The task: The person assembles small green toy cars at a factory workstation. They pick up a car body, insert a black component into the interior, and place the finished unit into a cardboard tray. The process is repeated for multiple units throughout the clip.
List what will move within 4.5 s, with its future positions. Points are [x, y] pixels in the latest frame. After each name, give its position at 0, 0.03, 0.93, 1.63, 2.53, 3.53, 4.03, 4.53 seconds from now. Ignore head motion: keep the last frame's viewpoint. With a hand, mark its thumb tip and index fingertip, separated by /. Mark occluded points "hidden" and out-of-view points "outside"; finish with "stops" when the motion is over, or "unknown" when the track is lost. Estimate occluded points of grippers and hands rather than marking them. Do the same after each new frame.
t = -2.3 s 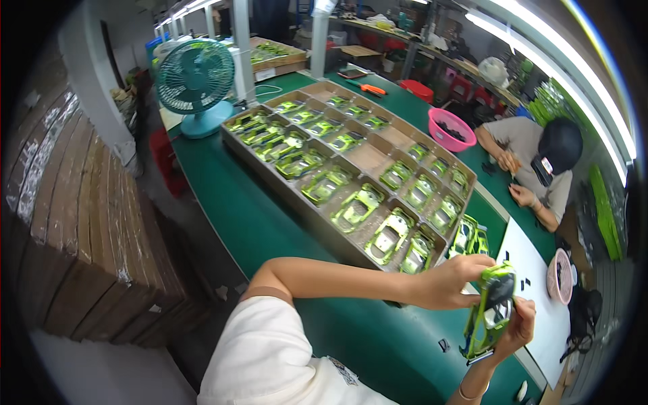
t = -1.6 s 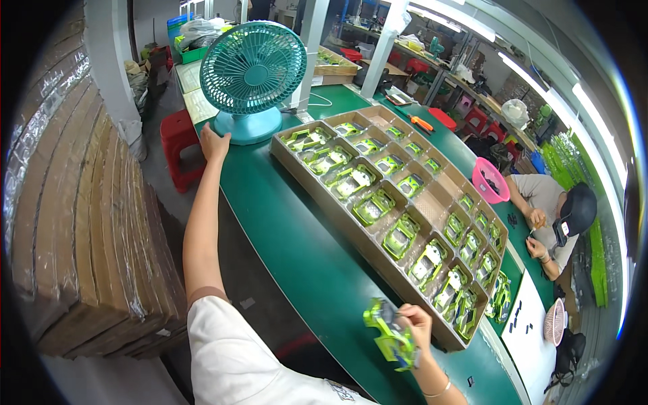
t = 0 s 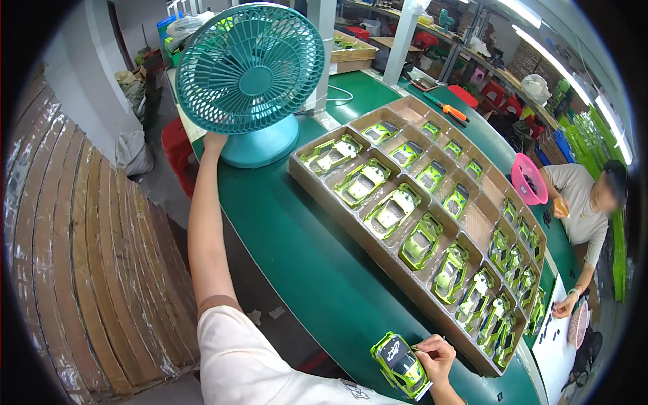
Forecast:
green toy car body: [402, 366] [401, 365] [399, 343] [386, 337] [384, 331] [391, 348] [418, 360] [541, 245]
teal desk fan: [253, 86] [252, 86] [285, 95] [263, 88] [272, 90] [280, 105] stops
cardboard tray of car bodies: [430, 218] [430, 218] [430, 218] [430, 218] [430, 218] [440, 230] [442, 229] [446, 228]
power plug with white cord: hidden hidden hidden hidden hidden [311, 186] [315, 169] [318, 178]
left hand: [229, 123]/[227, 115] [229, 127]/[227, 117] [247, 100]/[244, 104] [199, 74]/[203, 75] [245, 116]/[240, 106] [331, 180]/[298, 168] [338, 173]/[311, 161] [336, 177]/[313, 169]
right hand: [413, 353]/[419, 349] [412, 353]/[418, 349] [415, 338]/[421, 336] [405, 330]/[409, 327] [404, 325]/[409, 322] [405, 335]/[409, 329] [431, 347]/[437, 340] [549, 247]/[546, 246]

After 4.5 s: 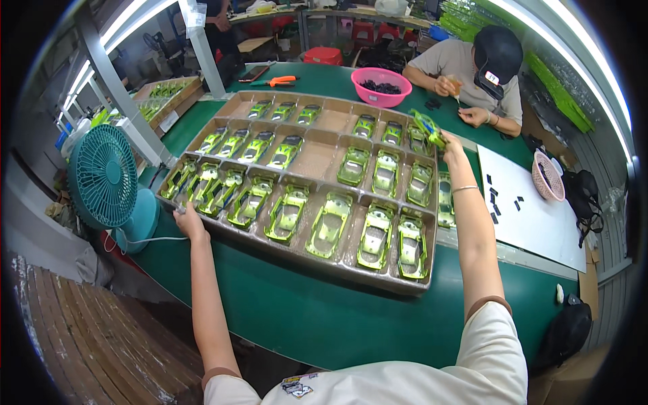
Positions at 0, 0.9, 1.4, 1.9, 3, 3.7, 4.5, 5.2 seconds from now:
green toy car body: [427, 130] [434, 125] [365, 106] [218, 270] [230, 275] [232, 275] [231, 278] [222, 282]
cardboard tray of car bodies: [314, 177] [319, 165] [308, 157] stops
power plug with white cord: [182, 210] [195, 188] [71, 272] [113, 226] [102, 132] [125, 129] [126, 126] [128, 119]
left hand: [190, 201]/[179, 205] [198, 181]/[193, 184] [71, 253]/[75, 246] [111, 215]/[121, 213] [108, 137]/[108, 136] [127, 133]/[128, 142] [127, 134]/[128, 140] [128, 134]/[130, 135]
right hand: [437, 126]/[434, 126] [441, 122]/[436, 121] [370, 102]/[361, 99] [219, 252]/[217, 252] [229, 258]/[228, 257] [232, 257]/[231, 256] [231, 262]/[230, 260] [220, 265]/[223, 265]

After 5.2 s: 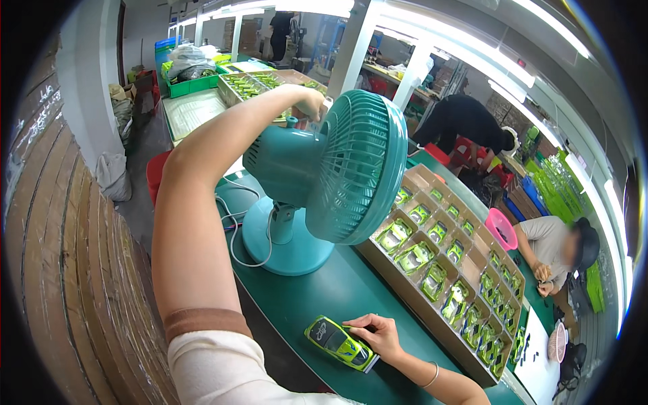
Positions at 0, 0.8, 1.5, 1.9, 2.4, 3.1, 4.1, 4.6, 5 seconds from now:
teal desk fan: [326, 179] [326, 179] [326, 179] [326, 179] [326, 179] [301, 172] [319, 185] [299, 172] [292, 186]
left hand: [314, 120]/[311, 122] [298, 115]/[285, 112] [266, 24]/[260, 21] [258, 113]/[247, 103] [241, 197]/[223, 189] [264, 199]/[256, 191] [277, 226]/[250, 217] [269, 201]/[251, 197] [268, 215]/[262, 206]
right hand: [352, 328]/[351, 328] [346, 324]/[346, 322] [345, 317]/[343, 313] [359, 328]/[356, 325] [365, 324]/[362, 322] stops

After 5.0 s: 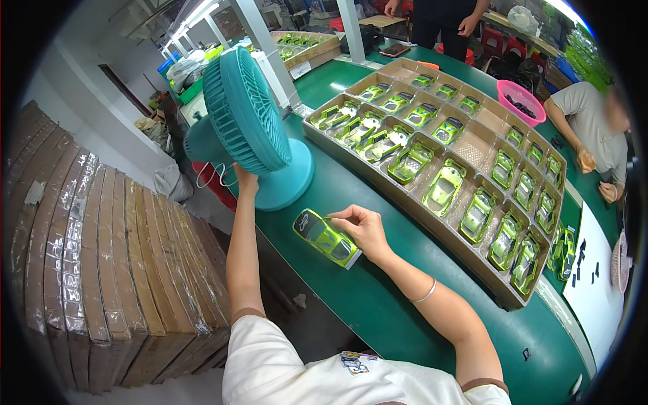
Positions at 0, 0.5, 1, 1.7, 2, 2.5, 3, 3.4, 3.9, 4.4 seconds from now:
green toy car body: [326, 239] [324, 241] [324, 242] [323, 242] [323, 241] [379, 255] [536, 327] [550, 323] [545, 324] [538, 319]
right hand: [334, 220]/[334, 219] [332, 222]/[332, 221] [334, 225]/[332, 222] [331, 224]/[331, 221] [331, 222]/[331, 220] [393, 235]/[393, 228] [546, 310]/[551, 304] [559, 306]/[564, 296] [552, 309]/[559, 301] [551, 307]/[556, 301]

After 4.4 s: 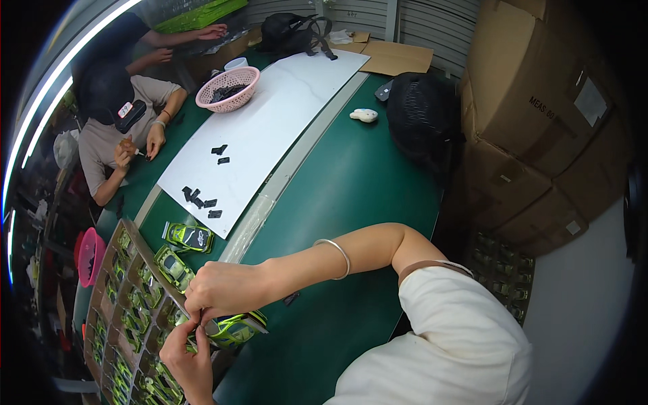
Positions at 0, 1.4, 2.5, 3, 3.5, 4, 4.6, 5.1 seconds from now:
green toy car body: [231, 326] [200, 315] [194, 311] [199, 339] [199, 339] [193, 332] [176, 315] [183, 298]
black cap with straps: [420, 116] [354, 85] [325, 73] [302, 98] stops
left hand: [198, 327]/[192, 323] [169, 330]/[163, 322] [166, 326]/[158, 318] [175, 337]/[167, 333] [200, 353]/[164, 328] [208, 358]/[146, 323] [165, 335]/[153, 340] [185, 307]/[172, 295]
right hand: [208, 322]/[200, 316] [363, 82]/[387, 78] [334, 64]/[362, 56] [195, 324]/[166, 315] [181, 315]/[169, 311] [173, 302]/[165, 295] [164, 286]/[154, 279] [212, 330]/[186, 276]

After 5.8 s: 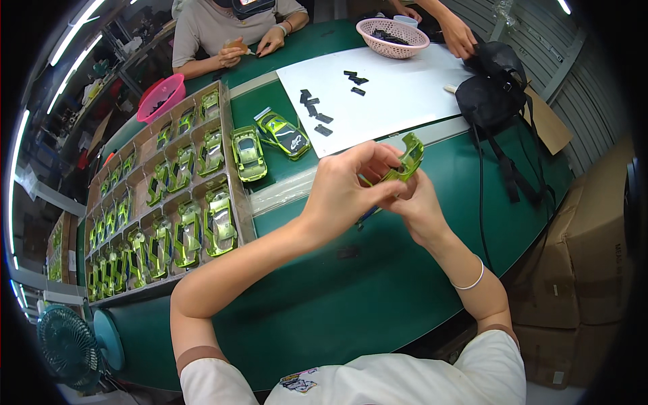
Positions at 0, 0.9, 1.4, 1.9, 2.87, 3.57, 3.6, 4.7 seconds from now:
green toy car body: [395, 174] [388, 185] [334, 261] [342, 260] [414, 162] [362, 220] [360, 226] [351, 261]
small black plastic insert: [323, 130] [343, 138] [348, 272] [345, 276] [420, 149] hidden hidden hidden
small black plastic insert: [324, 117] [324, 117] [324, 117] [324, 117] [324, 117] [350, 233] [349, 238] [354, 279]
left hand: [400, 179]/[393, 163] [335, 145]/[334, 137] [318, 291]/[324, 284] [312, 280]/[317, 277] [328, 138]/[323, 132] [330, 228]/[339, 215] [331, 238]/[341, 226] [334, 285]/[342, 277]
right hand: [381, 196]/[385, 149] [374, 210]/[392, 159] [328, 277]/[323, 248] [330, 283]/[330, 241] [403, 171]/[433, 139] [349, 238]/[368, 189] [348, 246]/[364, 198] [340, 279]/[340, 243]

